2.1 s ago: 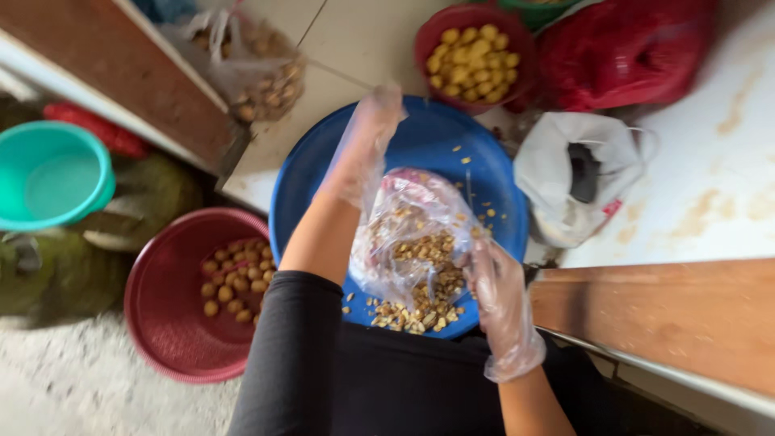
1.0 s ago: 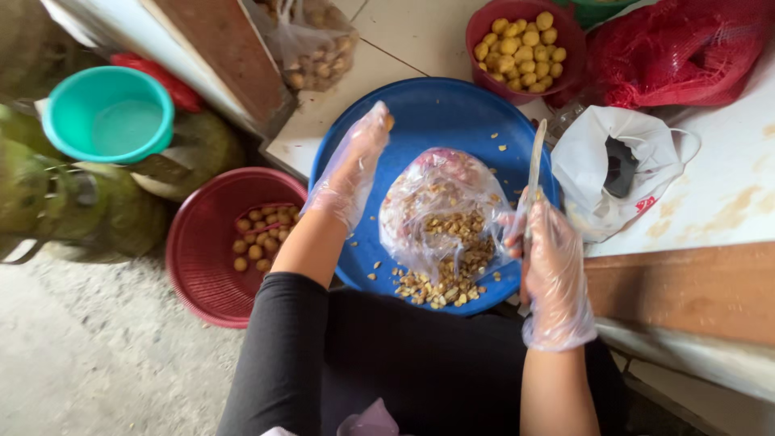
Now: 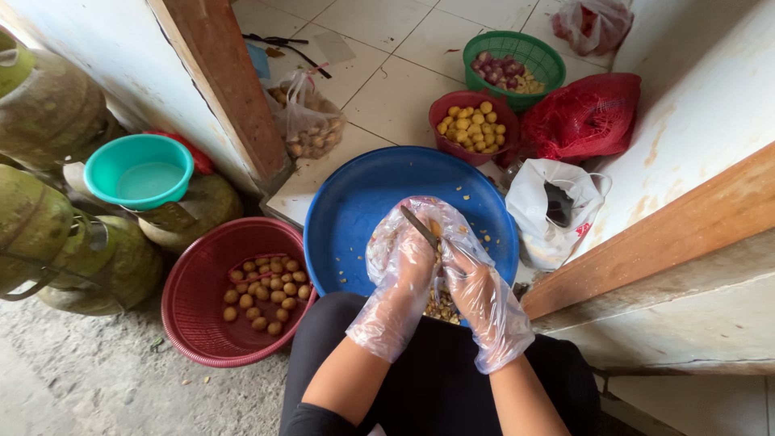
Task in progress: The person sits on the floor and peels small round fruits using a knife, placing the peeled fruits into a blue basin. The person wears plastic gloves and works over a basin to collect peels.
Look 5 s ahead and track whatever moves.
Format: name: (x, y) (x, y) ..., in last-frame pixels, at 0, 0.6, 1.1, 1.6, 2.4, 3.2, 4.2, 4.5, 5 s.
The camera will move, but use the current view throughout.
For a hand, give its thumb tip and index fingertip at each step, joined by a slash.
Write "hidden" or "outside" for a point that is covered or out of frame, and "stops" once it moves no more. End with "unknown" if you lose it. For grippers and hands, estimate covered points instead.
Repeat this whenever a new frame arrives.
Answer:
small kitchen knife: (427, 235) (431, 228) (428, 222) (433, 224) (436, 225) (453, 219) (432, 222) (448, 218) (430, 231)
small round potato: (434, 229) (435, 227) (432, 233) (437, 235) hidden (464, 239) (451, 237) (447, 233) (430, 244)
left hand: (416, 221)/(428, 220) (422, 217)/(436, 218) (420, 216)/(435, 220) (425, 216)/(446, 223) (432, 222)/(445, 230) (457, 229)/(470, 246) (429, 217)/(457, 235) (425, 211)/(458, 228) (415, 225)/(436, 235)
right hand: (448, 265)/(446, 238) (446, 250)/(442, 235) (443, 247)/(440, 251) (449, 249)/(443, 245) (453, 254)/(451, 245) (462, 247)/(457, 262) (442, 257)/(437, 255) (457, 251)/(455, 257) (442, 260)/(441, 243)

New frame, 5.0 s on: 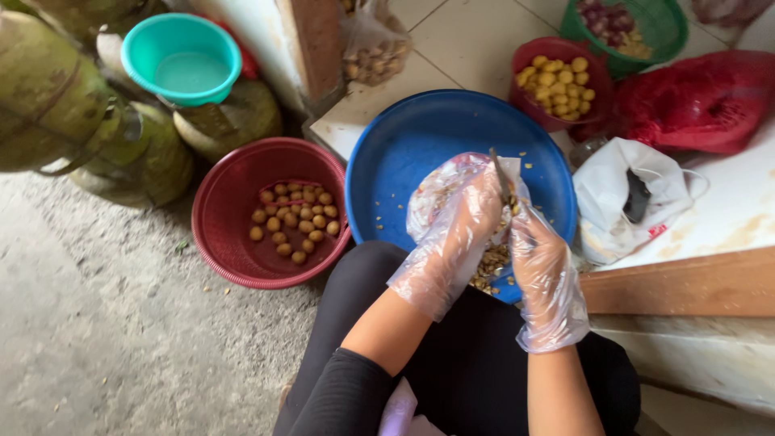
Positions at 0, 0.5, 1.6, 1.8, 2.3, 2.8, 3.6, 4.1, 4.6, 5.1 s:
small round potato: (507, 201) (501, 194) (497, 201) (495, 195) (507, 194) (503, 192) (523, 202) (505, 198) (504, 202) (508, 204)
left hand: (498, 176)/(514, 192) (486, 165)/(504, 189) (486, 174)/(497, 174) (485, 167)/(503, 171) (507, 176)/(524, 190) (499, 174)/(513, 190) (521, 175)/(538, 188) (502, 175)/(512, 194) (503, 183)/(515, 192) (511, 177)/(517, 188)
right hand: (511, 221)/(511, 202) (509, 220)/(508, 203) (513, 223)/(513, 205) (509, 228)/(513, 204) (512, 227)/(514, 201) (508, 227)/(508, 214) (519, 223)/(519, 209) (519, 224)/(507, 218) (523, 226)/(529, 201) (515, 225)/(517, 203)

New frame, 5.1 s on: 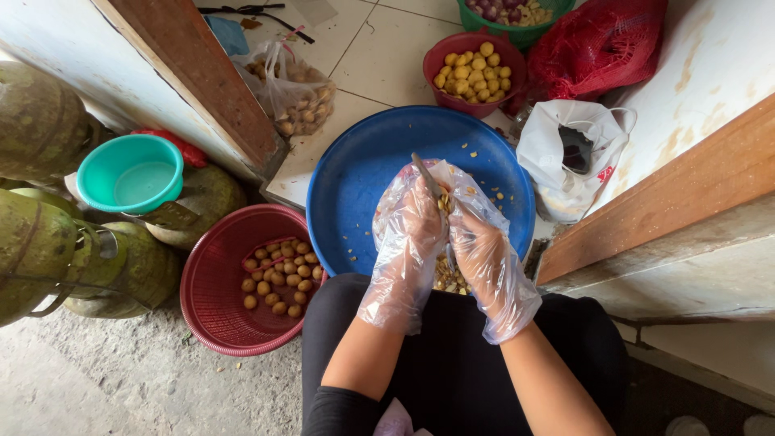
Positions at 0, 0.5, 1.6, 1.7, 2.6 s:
left hand: (432, 175)/(445, 182) (409, 170)/(444, 174) (423, 177)/(454, 192) (414, 167)/(448, 179) (426, 179)/(454, 183)
right hand: (447, 218)/(447, 197) (458, 207)/(448, 226) (464, 224)/(451, 204) (454, 227)/(452, 207) (457, 221)/(452, 201)

